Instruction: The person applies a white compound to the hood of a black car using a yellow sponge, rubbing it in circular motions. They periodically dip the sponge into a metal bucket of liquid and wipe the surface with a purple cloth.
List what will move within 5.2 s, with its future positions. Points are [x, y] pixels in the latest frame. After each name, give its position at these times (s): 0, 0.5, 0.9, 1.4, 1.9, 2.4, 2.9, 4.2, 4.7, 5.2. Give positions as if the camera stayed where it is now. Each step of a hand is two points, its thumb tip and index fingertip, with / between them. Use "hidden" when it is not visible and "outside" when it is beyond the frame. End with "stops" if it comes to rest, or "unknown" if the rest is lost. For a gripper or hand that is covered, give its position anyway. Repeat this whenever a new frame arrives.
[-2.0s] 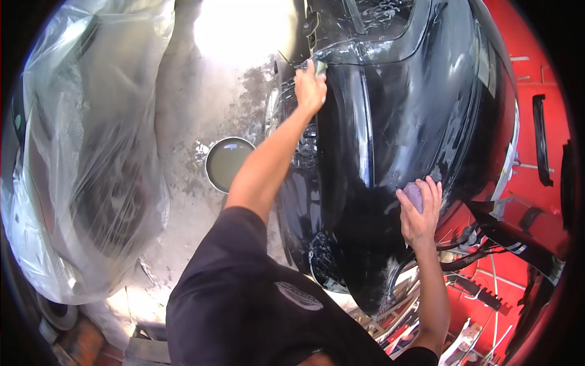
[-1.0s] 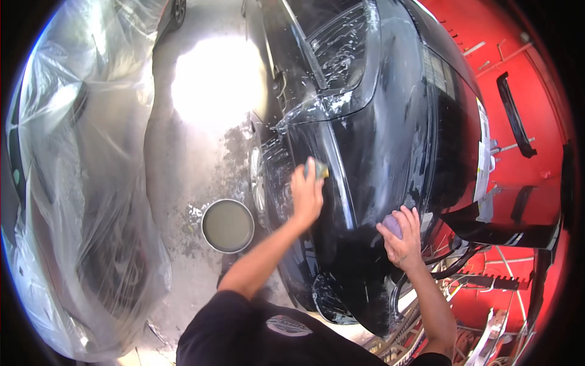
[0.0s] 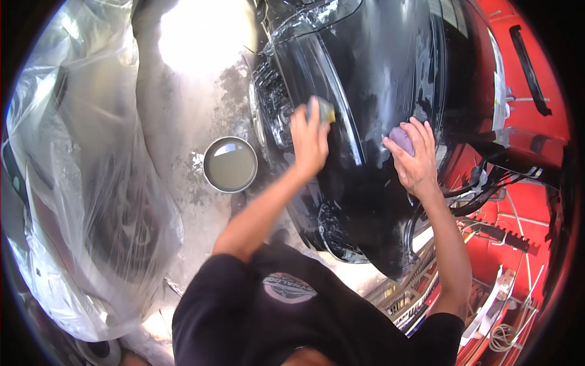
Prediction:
yellow sponge block wrapped in grey sandpaper: [324, 112] [283, 107] [304, 173] [293, 157] [282, 142] [291, 137] [300, 153] [296, 145] [300, 174] [311, 199]
purple cloth: [401, 141] [400, 129] [401, 132] [401, 130] [400, 128] [399, 128] [400, 132] [403, 130] stops
left hand: [325, 131]/[315, 105] [289, 114]/[272, 101] [308, 180]/[293, 167] [298, 164]/[283, 151] [287, 151]/[273, 139] [296, 147]/[282, 132] [307, 161]/[290, 148] [303, 157]/[287, 144] [306, 182]/[289, 169] [317, 207]/[301, 194]
right hand: [400, 156]/[387, 140] [396, 141]/[386, 129] [397, 142]/[387, 130] [396, 142]/[386, 129] [395, 139]/[385, 127] [395, 139]/[384, 126] [397, 142]/[386, 129] [396, 139]/[385, 126] [403, 140]/[392, 126] [402, 141]/[391, 127]

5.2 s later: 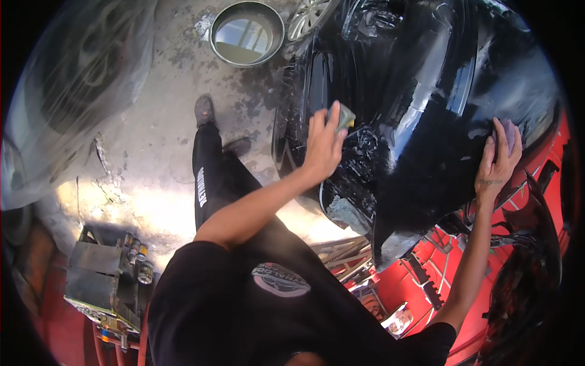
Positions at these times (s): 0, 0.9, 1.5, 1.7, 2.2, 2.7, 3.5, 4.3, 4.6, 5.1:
yellow sponge block wrapped in grey sandpaper: [344, 117] [330, 116] [312, 63] [312, 88] [311, 106] [322, 113] [340, 54] [342, 35] [336, 85] [312, 64]
left hand: [342, 132]/[336, 103] [327, 125]/[317, 100] [313, 73]/[304, 54] [313, 98]/[305, 77] [312, 118]/[305, 95] [320, 128]/[316, 101] [340, 66]/[334, 43] [341, 51]/[336, 28] [333, 100]/[330, 72] [313, 75]/[305, 55]

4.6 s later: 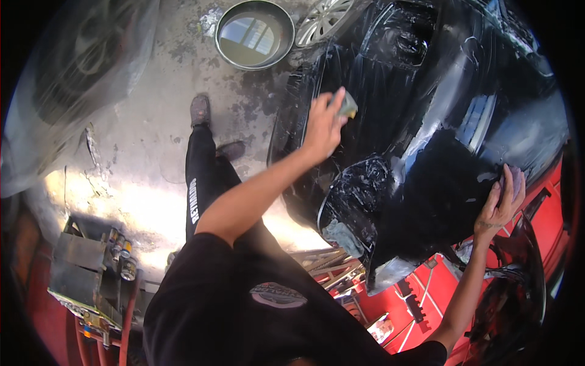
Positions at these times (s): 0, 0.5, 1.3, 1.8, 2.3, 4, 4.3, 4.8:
yellow sponge block wrapped in grey sandpaper: [346, 104] [322, 78] [328, 114] [324, 73] [328, 44] [342, 70] [344, 66] [341, 87]
left hand: [342, 120]/[343, 90] [322, 89]/[317, 67] [327, 128]/[324, 101] [323, 83]/[319, 60] [327, 54]/[322, 34] [339, 77]/[342, 51] [339, 79]/[340, 53] [336, 101]/[338, 73]

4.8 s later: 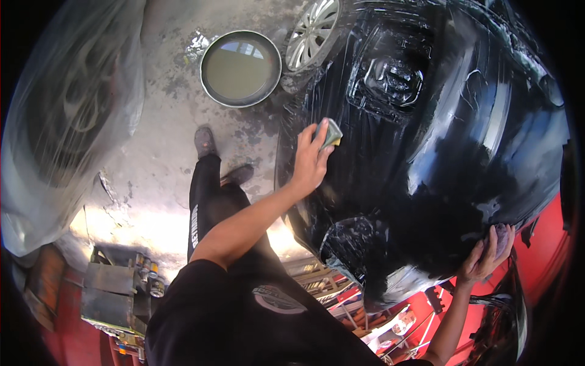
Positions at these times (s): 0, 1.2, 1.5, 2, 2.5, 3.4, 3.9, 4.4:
yellow sponge block wrapped in grey sandpaper: [331, 134] [375, 116] [378, 159] [389, 130] [401, 111] [409, 50] [407, 49] [400, 98]
purple cloth: [500, 239] [502, 226] [501, 228] [502, 226] [502, 229] [499, 236] [499, 242] [501, 244]
left hand: [328, 148]/[326, 120] [369, 128]/[375, 99] [368, 167]/[384, 148] [380, 138]/[394, 114] [389, 128]/[398, 98] [397, 59]/[432, 42] [392, 67]/[435, 43] [385, 118]/[427, 102]
right hand: [488, 242]/[495, 225] [487, 225]/[496, 210] [488, 227]/[498, 214] [487, 225]/[497, 210] [487, 229]/[497, 212] [483, 236]/[494, 219] [482, 243]/[496, 227] [484, 247]/[500, 230]

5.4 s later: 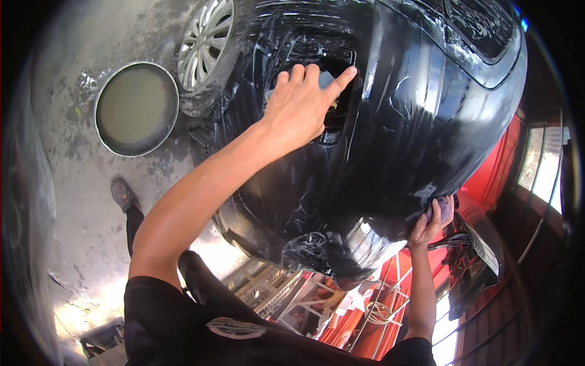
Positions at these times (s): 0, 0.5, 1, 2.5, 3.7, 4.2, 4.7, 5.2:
yellow sponge block wrapped in grey sandpaper: [326, 83] [323, 126] [328, 127] [330, 133] [349, 37] [352, 2] outside [357, 26]
purple cloth: [442, 210] [441, 210] [434, 206] [433, 205] [430, 209] stops
left hand: [311, 103]/[357, 78] [308, 147]/[351, 122] [336, 138]/[322, 112] [336, 140]/[325, 120] [353, 46]/[343, 26] [354, 12]/outside outside [361, 37]/[349, 11]
right hand: [425, 214]/[435, 198] [423, 214]/[434, 199] [419, 211]/[429, 196] [419, 209]/[428, 196] [418, 214]/[425, 201] stops

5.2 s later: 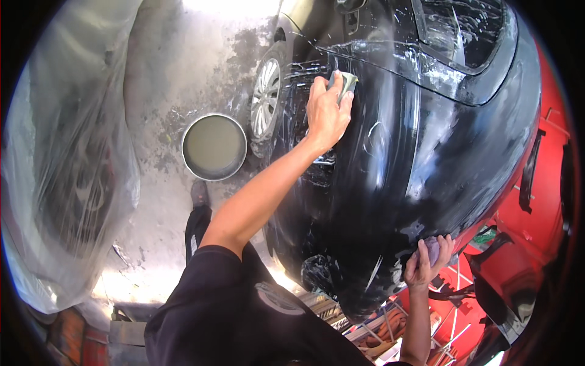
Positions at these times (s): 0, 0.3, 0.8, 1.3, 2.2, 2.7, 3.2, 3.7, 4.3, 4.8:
yellow sponge block wrapped in grey sandpaper: [346, 83] [345, 71] [341, 72] [325, 46] [324, 70] [339, 81] [322, 42] [313, 47] [314, 82] [297, 60]
left hand: [349, 93]/[338, 72] [347, 84]/[337, 63] [343, 84]/[331, 65] [329, 55]/[316, 40] [328, 81]/[317, 63] [339, 93]/[329, 74] [325, 52]/[314, 38] [317, 57]/[306, 43] [313, 92]/[308, 74] [294, 69]/[291, 54]

